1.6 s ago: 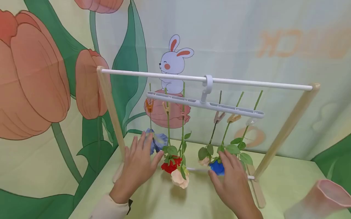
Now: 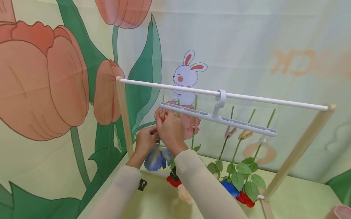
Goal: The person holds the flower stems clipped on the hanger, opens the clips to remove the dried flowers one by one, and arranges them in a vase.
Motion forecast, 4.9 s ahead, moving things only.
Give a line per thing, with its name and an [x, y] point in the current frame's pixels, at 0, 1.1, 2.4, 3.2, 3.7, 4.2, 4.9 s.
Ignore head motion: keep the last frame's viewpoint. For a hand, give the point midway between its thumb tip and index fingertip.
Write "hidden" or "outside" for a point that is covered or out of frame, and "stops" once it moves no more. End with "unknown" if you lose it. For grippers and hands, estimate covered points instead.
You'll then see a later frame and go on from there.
blue iris flower: [159, 156] [162, 160] [163, 160] [153, 161] [142, 146] [152, 149] [174, 134]
orange clip: [162, 115] [163, 116] [164, 116] [185, 106] stops
left hand: [163, 129] [166, 132] [163, 131] [165, 134] [177, 142] [184, 153] [191, 152]
right hand: [163, 114] [165, 115] [169, 119] [176, 126] [184, 142] [188, 151] [203, 151]

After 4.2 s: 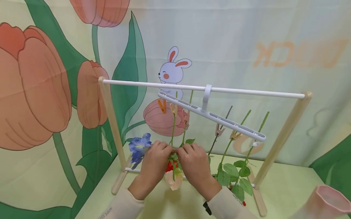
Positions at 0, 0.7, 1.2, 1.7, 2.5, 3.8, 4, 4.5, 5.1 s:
blue iris flower: [141, 148] [163, 132] [183, 122] [210, 120] [267, 130] outside outside outside [333, 179]
left hand: [174, 149] [180, 147] [175, 143] [171, 138] [174, 122] [180, 120] [179, 120] [176, 122] [175, 124]
right hand: [178, 147] [192, 145] [207, 146] [225, 150] [261, 156] [330, 162] [338, 163] [343, 173] [342, 182]

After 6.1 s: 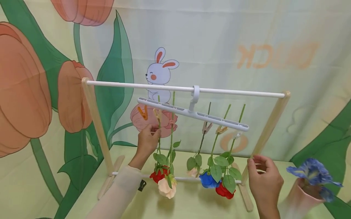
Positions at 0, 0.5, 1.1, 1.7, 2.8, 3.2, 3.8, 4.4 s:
red rose with leafy stem: [160, 163] [159, 164] [161, 164] [161, 166] [159, 167] [159, 168] [158, 170] [158, 171]
cream clip: [157, 114] [157, 114] [157, 114] [157, 114] [157, 114] [150, 119] stops
left hand: [162, 127] [161, 129] [162, 129] [162, 130] [157, 133] [156, 134] [158, 132] [159, 133]
right hand: [247, 153] [227, 147] [201, 139] [178, 129] [157, 119] stops

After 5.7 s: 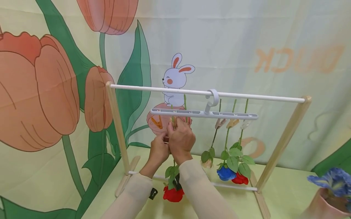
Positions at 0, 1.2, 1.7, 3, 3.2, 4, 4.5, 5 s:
red rose with leafy stem: [173, 177] [162, 179] [158, 179] [151, 181] [138, 175] [142, 161] [145, 157] [146, 150]
cream clip: [174, 123] [172, 124] [171, 122] [184, 112] stops
left hand: [174, 137] [173, 141] [172, 143] [173, 145] [176, 146] [183, 151] [185, 153] [186, 154]
right hand: [173, 122] [172, 120] [172, 120] [185, 136] [187, 140] [187, 150] [189, 152] [189, 155]

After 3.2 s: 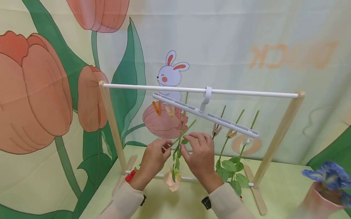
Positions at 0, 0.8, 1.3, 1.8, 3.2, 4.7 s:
red rose with leafy stem: [134, 174] [138, 160] [141, 157] [142, 149] [161, 124] [208, 110]
left hand: [172, 144] [179, 150] [181, 151] [182, 152] [190, 149] [182, 137]
right hand: [182, 138] [183, 148] [185, 150] [185, 153] [195, 147] [227, 147]

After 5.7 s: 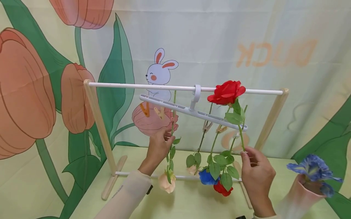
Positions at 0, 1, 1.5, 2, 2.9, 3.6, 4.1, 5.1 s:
red rose with leafy stem: [232, 108] [276, 106] [306, 105] [331, 102] [333, 125] [304, 157] stops
right hand: [239, 146] [272, 146] [294, 148] [308, 146] [312, 166] [309, 165] [280, 157] [229, 142]

